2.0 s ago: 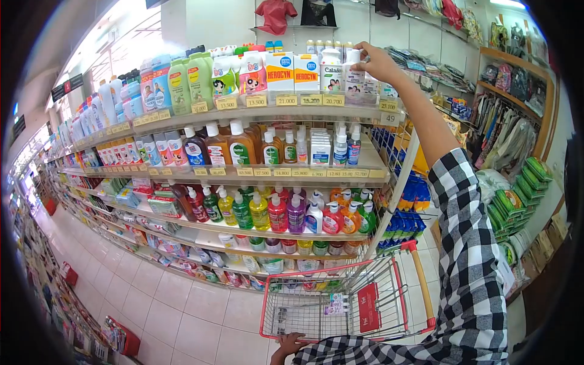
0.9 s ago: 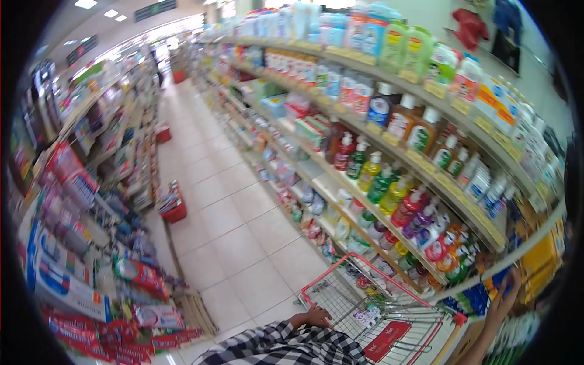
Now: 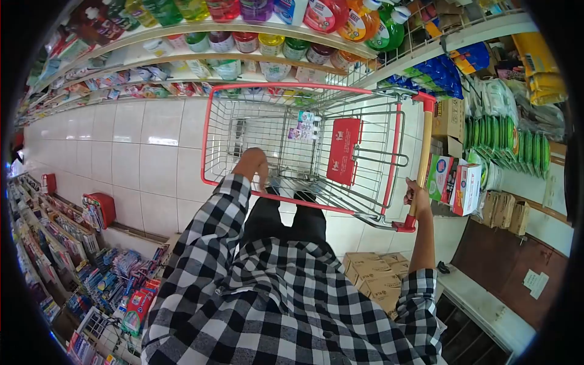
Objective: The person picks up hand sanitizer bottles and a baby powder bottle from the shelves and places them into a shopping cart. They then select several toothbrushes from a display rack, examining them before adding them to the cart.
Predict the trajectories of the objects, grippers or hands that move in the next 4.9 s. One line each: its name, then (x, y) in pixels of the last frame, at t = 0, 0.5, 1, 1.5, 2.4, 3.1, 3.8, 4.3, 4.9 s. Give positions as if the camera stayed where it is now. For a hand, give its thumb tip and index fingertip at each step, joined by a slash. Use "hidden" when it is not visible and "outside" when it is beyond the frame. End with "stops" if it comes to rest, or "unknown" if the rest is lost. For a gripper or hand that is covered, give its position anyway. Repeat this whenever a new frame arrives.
red-trimmed wire shopping cart: (308, 151) (319, 143) (324, 140) (313, 145) (303, 137) stops
tall white bottle with purple label: (302, 134) (302, 134) (300, 134) (298, 150) (357, 182) hidden hidden hidden hidden
left hand: (269, 180)/(268, 168) (296, 137)/(296, 122) (297, 147)/(295, 139) (293, 164)/(285, 152) (348, 203)/(343, 181) (254, 192)/(246, 180) unknown
right hand: (408, 177)/(411, 187) (405, 174)/(410, 183) (405, 172)/(408, 182) (408, 177)/(409, 184) (402, 186)/(412, 171) unknown

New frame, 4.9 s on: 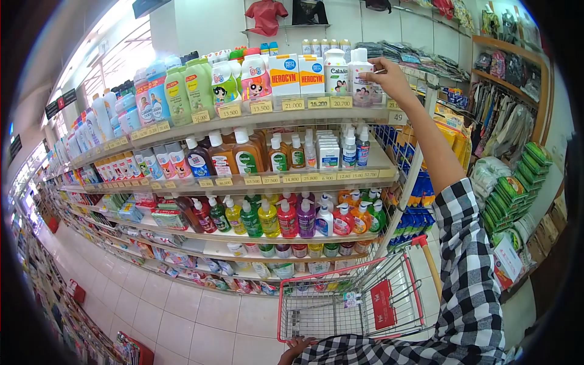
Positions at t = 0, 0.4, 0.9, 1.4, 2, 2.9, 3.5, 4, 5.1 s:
small white bottle with purple label: (351, 303) (351, 303) (351, 303) (351, 303) (351, 303) (345, 304) (351, 290) (368, 219) (390, 82)
right hand: (363, 76)/(369, 63) (364, 74)/(370, 64) (392, 197)/(392, 193) (446, 297)/(455, 293) (430, 299)/(436, 305) (430, 301)/(436, 306) stops

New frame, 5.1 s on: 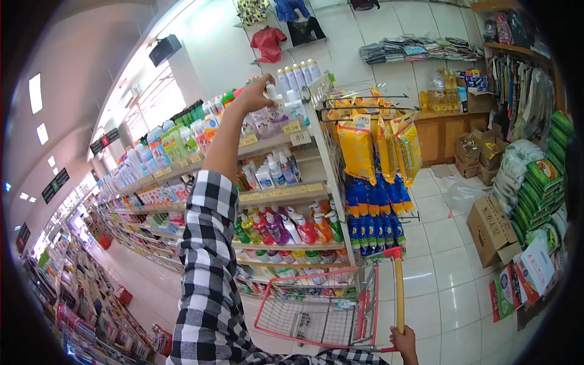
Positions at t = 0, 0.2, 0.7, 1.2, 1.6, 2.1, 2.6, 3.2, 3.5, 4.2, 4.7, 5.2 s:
red-trimmed wire shopping cart: (324, 308) (325, 307) (325, 308) (325, 306) (326, 307) (326, 305) (329, 306) (335, 301) (343, 301) (345, 301) (328, 312) (326, 310)
small white bottle with teal label: (346, 305) (346, 305) (346, 305) (346, 305) (346, 305) (346, 305) (346, 305) (346, 305) (346, 305) (338, 318) (315, 308) (299, 357)
left hand: (275, 106)/(272, 83) (279, 110)/(276, 88) (280, 113)/(278, 95) (278, 101)/(278, 95) (277, 99)/(278, 97) (276, 102)/(276, 96) (308, 247)/(307, 242) (304, 330)/(304, 322) (318, 319)/(321, 310) (338, 324)/(334, 313) (317, 317)/(309, 308) (303, 355)/(307, 354)
right hand: (393, 328)/(395, 332) (392, 327)/(393, 329) (392, 328)/(393, 331) (391, 328)/(393, 331) (391, 328)/(392, 331) (391, 328)/(391, 331) (391, 327)/(394, 330) (395, 326)/(399, 329) (397, 323)/(400, 327) (395, 322)/(397, 328) (390, 323)/(395, 329) (387, 326)/(403, 309)

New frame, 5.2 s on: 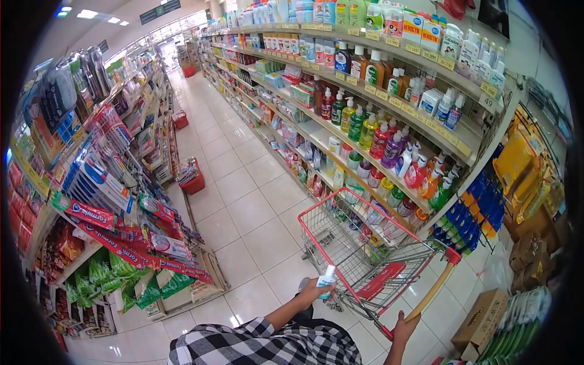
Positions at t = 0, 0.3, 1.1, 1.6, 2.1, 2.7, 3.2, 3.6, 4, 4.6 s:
red-trimmed wire shopping cart: (370, 255) (369, 250) (363, 233) (363, 233) (363, 233) (363, 233) (363, 233) (360, 233) (363, 242) (364, 253)
small white bottle with teal label: (326, 282) (351, 277) (355, 229) (469, 86) (501, 67) (502, 76) (502, 81) (505, 86) (505, 86) hidden
left hand: (334, 284)/(335, 285) (349, 265)/(353, 280) (354, 236)/(359, 230) (340, 212)/(346, 222) (304, 212)/(309, 217) (300, 212)/(305, 217) (298, 214)/(301, 220) (299, 217)/(302, 221) (306, 225)/(299, 215) (312, 237)/(311, 224)
right hand: (401, 313)/(420, 311) (403, 309)/(427, 304) (361, 217)/(366, 215) (466, 69)/(477, 68) (498, 45)/(506, 45) (503, 58)/(508, 57) (502, 67)/(508, 64) (502, 53)/(508, 51) (466, 227)/(481, 228) (407, 311)/(403, 319)

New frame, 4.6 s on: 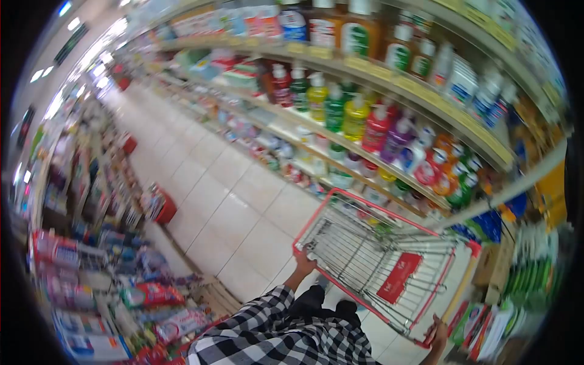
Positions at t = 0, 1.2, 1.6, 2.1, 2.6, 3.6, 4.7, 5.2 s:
red-trimmed wire shopping cart: (379, 260) (308, 268) (267, 257) (218, 250) (188, 246) (165, 237) (172, 233) (180, 235)
left hand: (315, 262)/(309, 245) (291, 312)/(266, 308) (231, 301)/(214, 293) (210, 289)/(192, 288) (167, 271)/(165, 271) (150, 260)/(137, 264) (138, 246)/(128, 258) (129, 239)/(117, 244)
right hand: (436, 315)/(433, 323) (367, 329)/(368, 337) (345, 258)/(361, 238) (268, 256)/(282, 252) (219, 236)/(226, 228) (177, 161)/(182, 164) (138, 177)/(132, 180) (136, 169)/(139, 171)

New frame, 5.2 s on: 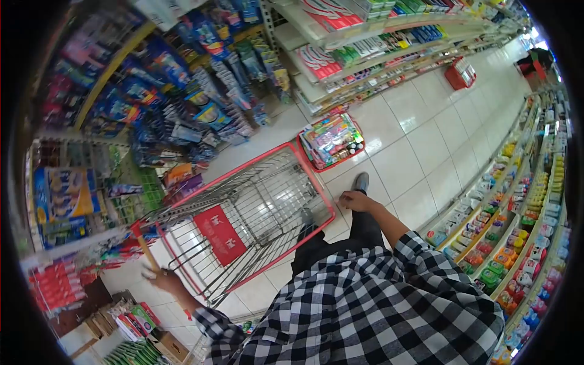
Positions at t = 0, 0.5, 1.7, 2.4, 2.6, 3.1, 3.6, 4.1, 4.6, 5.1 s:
red basket of toothbrushes and toiletries: (332, 140) (332, 140) (340, 149) (360, 167) (367, 169) (354, 159) (311, 164) (227, 230) (228, 230) (238, 222)
left hand: (163, 266)/(144, 264) (334, 136)/(328, 126) (303, 151)/(308, 156) (320, 167)/(329, 171) (322, 174)/(330, 178) (306, 150)/(308, 163) (226, 170)/(241, 175) (161, 237)/(182, 234) (178, 242)/(195, 242) (194, 231)/(208, 234)
right hand: (340, 204)/(342, 198) (376, 153)/(379, 157) (362, 124)/(361, 135) (387, 139)/(384, 149) (395, 138)/(390, 148) (399, 128)/(390, 133) (376, 106)/(360, 110) (267, 174)/(259, 178) (246, 186)/(248, 192) (255, 181)/(265, 188)

